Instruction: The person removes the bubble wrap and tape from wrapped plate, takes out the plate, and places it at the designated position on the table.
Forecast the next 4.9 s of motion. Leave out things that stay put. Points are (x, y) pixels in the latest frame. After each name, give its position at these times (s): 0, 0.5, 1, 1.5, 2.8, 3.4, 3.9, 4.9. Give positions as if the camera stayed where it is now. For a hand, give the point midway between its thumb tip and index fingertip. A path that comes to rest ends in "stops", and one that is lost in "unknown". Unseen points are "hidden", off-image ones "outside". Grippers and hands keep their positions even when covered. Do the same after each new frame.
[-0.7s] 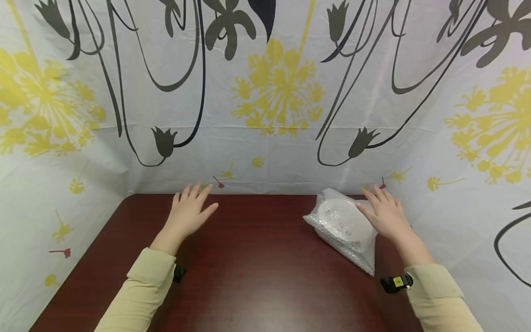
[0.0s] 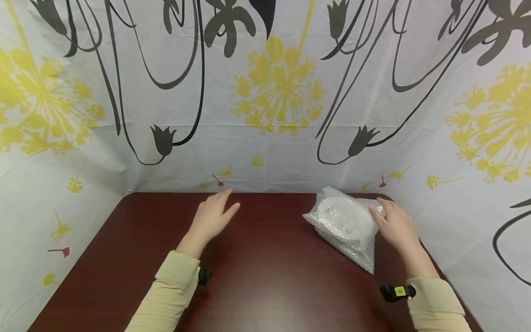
left hand: (240, 197) (253, 201) (268, 203) (284, 207) (304, 211) (307, 213) (309, 213) (311, 210)
right hand: (379, 203) (388, 212) (390, 223) (388, 228) (383, 228) (381, 226) stops

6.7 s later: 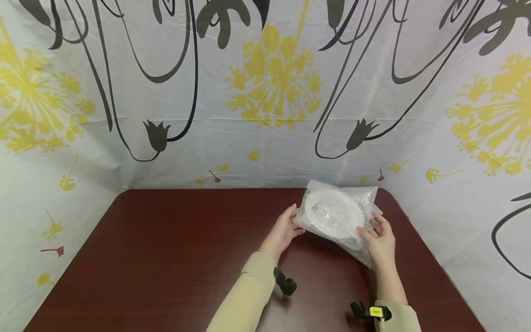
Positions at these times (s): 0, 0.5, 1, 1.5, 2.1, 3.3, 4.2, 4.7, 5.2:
white plate with red characters: (334, 213) (327, 215) (320, 216) (314, 217) (306, 218) (281, 232) (267, 243) (263, 245) (262, 245)
clear bubble wrap sheet: (334, 214) (328, 216) (320, 217) (314, 218) (306, 219) (282, 232) (267, 244) (263, 245) (262, 245)
left hand: (305, 207) (303, 209) (297, 215) (291, 219) (283, 220) (258, 237) (243, 250) stops
right hand: (372, 219) (365, 220) (358, 220) (353, 220) (343, 220) (318, 232) (301, 243) (296, 244) (296, 244)

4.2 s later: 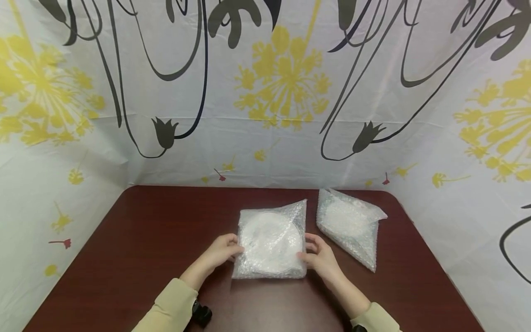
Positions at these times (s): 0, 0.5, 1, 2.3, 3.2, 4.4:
right hand: (305, 244) (300, 244) (300, 245) (294, 247) (277, 251) (270, 253)

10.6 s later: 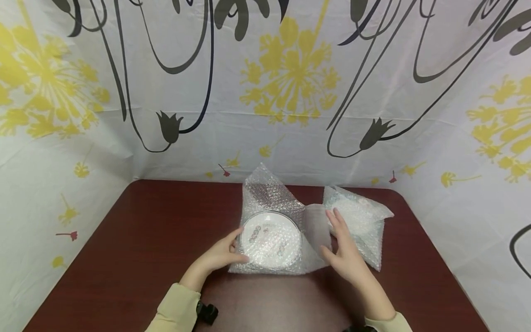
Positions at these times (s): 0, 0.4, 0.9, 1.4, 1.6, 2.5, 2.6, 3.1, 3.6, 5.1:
clear bubble wrap sheet: (275, 233) (277, 234) (276, 234) (276, 235) (276, 235) (277, 241) (277, 244) (277, 246) (276, 247) (268, 248)
left hand: (250, 243) (251, 242) (250, 243) (250, 243) (251, 242) (250, 241) (251, 242) (250, 245) (242, 244) (197, 231)
right hand: (329, 230) (336, 232) (340, 241) (326, 253) (325, 254) (322, 266) stops

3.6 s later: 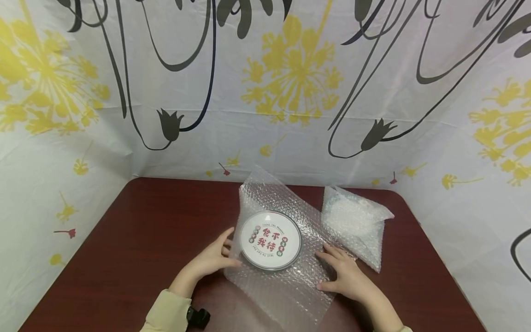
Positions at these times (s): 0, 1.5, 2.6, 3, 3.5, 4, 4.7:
left hand: (241, 244) (196, 230) (205, 244) (217, 244) (235, 236) (241, 235) (246, 241)

